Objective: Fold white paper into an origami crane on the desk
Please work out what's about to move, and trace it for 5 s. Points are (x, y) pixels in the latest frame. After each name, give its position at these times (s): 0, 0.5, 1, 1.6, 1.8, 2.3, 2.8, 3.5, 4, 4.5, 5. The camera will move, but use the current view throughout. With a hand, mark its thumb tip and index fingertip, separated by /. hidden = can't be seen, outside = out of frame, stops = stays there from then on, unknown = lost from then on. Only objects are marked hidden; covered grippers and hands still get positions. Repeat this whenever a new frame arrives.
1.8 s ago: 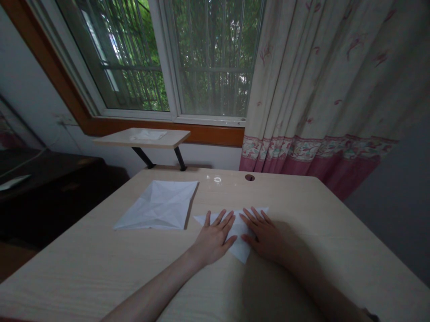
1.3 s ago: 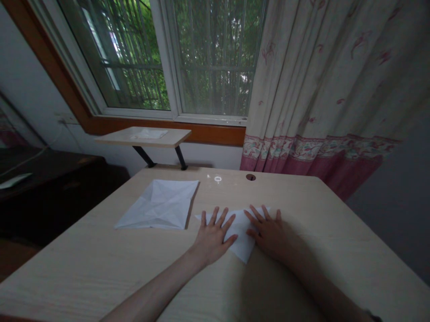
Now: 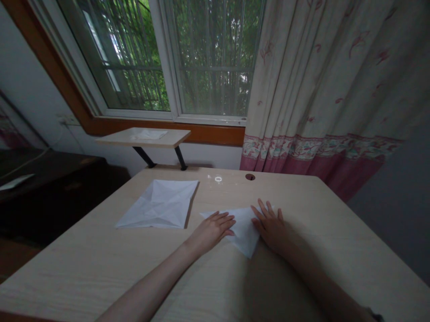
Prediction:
white origami paper sheet: (243, 227) (245, 226) (248, 232) (245, 230) (245, 232) (246, 231) (248, 231) (244, 231) (244, 231) (230, 235) (226, 232)
left hand: (233, 233)/(237, 225) (231, 228)/(237, 227) (229, 223)/(235, 220) (222, 219)/(230, 212) (230, 226)/(233, 218) (237, 249)/(237, 222) (239, 253)/(238, 221) (238, 239)/(236, 219) (236, 228)/(233, 216) (211, 202)/(216, 198) (200, 197)/(215, 203)
right hand: (253, 219)/(251, 208) (259, 214)/(253, 206) (269, 208)/(263, 199) (264, 213)/(263, 202) (263, 213)/(265, 204) (263, 213)/(266, 207) (267, 210)/(271, 199) (268, 208)/(260, 208) (260, 215)/(253, 215) (246, 234)/(238, 221) (241, 246)/(232, 227)

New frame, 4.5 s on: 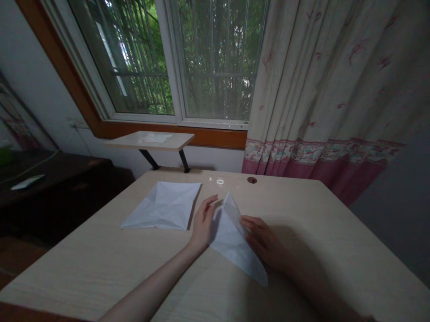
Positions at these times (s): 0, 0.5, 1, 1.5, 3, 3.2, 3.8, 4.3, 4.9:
white origami paper sheet: (232, 237) (228, 234) (231, 232) (236, 227) (243, 236) (243, 235) (242, 236) (246, 228) (253, 221)
left hand: (214, 204)/(218, 200) (203, 199)/(217, 205) (229, 220)/(234, 220) (239, 239)/(239, 221) (241, 239)/(240, 219) (241, 239)/(239, 218) (233, 226)/(229, 210) (229, 228)/(234, 212) (229, 230)/(237, 221)
right hand: (248, 237)/(240, 224) (243, 248)/(234, 230) (254, 241)/(235, 232) (260, 235)/(240, 226) (251, 234)/(245, 218) (249, 234)/(249, 215) (248, 234)/(249, 214) (253, 224)/(257, 207) (263, 216)/(262, 207)

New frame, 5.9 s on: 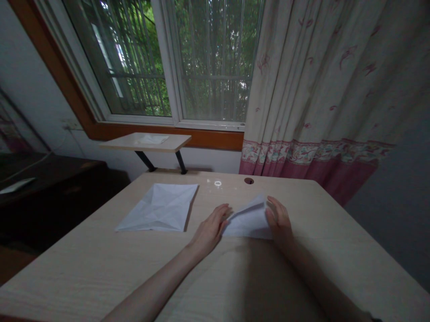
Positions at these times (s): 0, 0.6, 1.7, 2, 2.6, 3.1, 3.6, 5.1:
white origami paper sheet: (249, 219) (241, 211) (240, 209) (239, 208) (240, 205) (244, 208) (241, 211) (236, 215)
left hand: (226, 221)/(230, 209) (217, 220)/(226, 204) (233, 233)/(234, 231) (230, 227)/(231, 228) (224, 220)/(227, 218) (231, 226)/(232, 225) (233, 236)/(234, 227) (239, 246)/(242, 234)
right hand: (268, 210)/(266, 198) (254, 224)/(246, 212) (252, 232)/(247, 222) (252, 237)/(247, 224) (258, 228)/(252, 226) (260, 218)/(262, 213) (256, 217)/(269, 200) (251, 224)/(251, 204)

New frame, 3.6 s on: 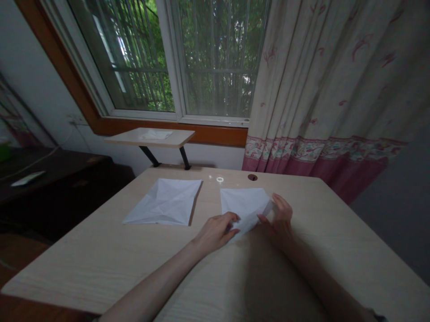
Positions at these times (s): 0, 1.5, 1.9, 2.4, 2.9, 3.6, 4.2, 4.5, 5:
left hand: (237, 231)/(238, 222) (242, 241)/(246, 229) (244, 240)/(247, 225) (243, 240)/(248, 224) (241, 237)/(247, 223) (241, 236)/(246, 228) (239, 235)/(246, 227) (239, 235)/(245, 227) (237, 232)/(245, 226)
right hand: (259, 214)/(273, 197) (255, 220)/(255, 200) (253, 220)/(255, 200) (256, 219)/(257, 199) (260, 220)/(257, 214) (260, 220)/(260, 226) (258, 224)/(260, 230) (257, 229)/(257, 233) (255, 240)/(256, 243)

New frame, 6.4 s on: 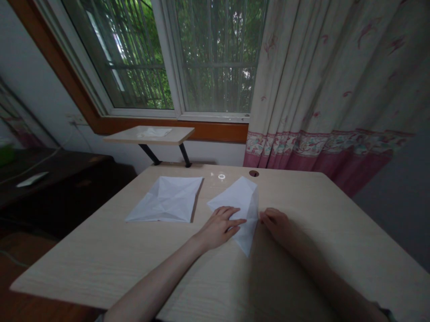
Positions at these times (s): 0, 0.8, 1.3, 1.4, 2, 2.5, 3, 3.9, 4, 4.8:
left hand: (239, 228)/(247, 223) (239, 228)/(247, 223) (239, 228)/(247, 223) (239, 228)/(247, 223) (236, 226)/(244, 225) (231, 235)/(246, 232) (235, 246)/(248, 227) (235, 214)/(230, 221) (234, 213)/(229, 219) (230, 212)/(227, 213)
right hand: (262, 215)/(263, 226) (262, 217)/(263, 226) (262, 216)/(264, 226) (261, 216)/(262, 226) (266, 217)/(254, 211) (263, 220)/(253, 217) (262, 215)/(257, 216) (260, 214)/(259, 220) (260, 215)/(259, 221) (258, 216)/(257, 223)

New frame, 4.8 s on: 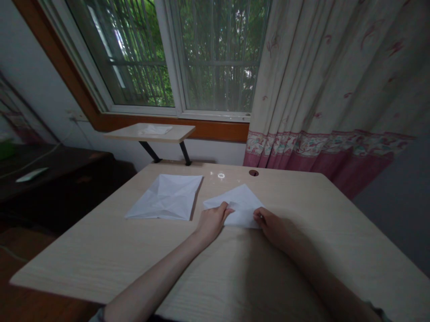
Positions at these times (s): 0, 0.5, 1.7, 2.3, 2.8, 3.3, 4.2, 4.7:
white origami paper sheet: (238, 207) (237, 207) (237, 205) (244, 207) (248, 210) stops
left hand: (229, 211)/(226, 212) (228, 209)/(226, 203) (238, 227)/(247, 224) (236, 222)/(241, 219) (230, 219)/(240, 216) (234, 223)/(240, 219) (232, 218)/(238, 214) (231, 216)/(236, 213)
right hand: (257, 215)/(256, 222) (257, 217)/(251, 214) (259, 219)/(248, 210) (258, 221)/(251, 217) (259, 222)/(252, 220) (256, 222)/(248, 222) (255, 228)/(242, 223) (254, 228)/(241, 223)

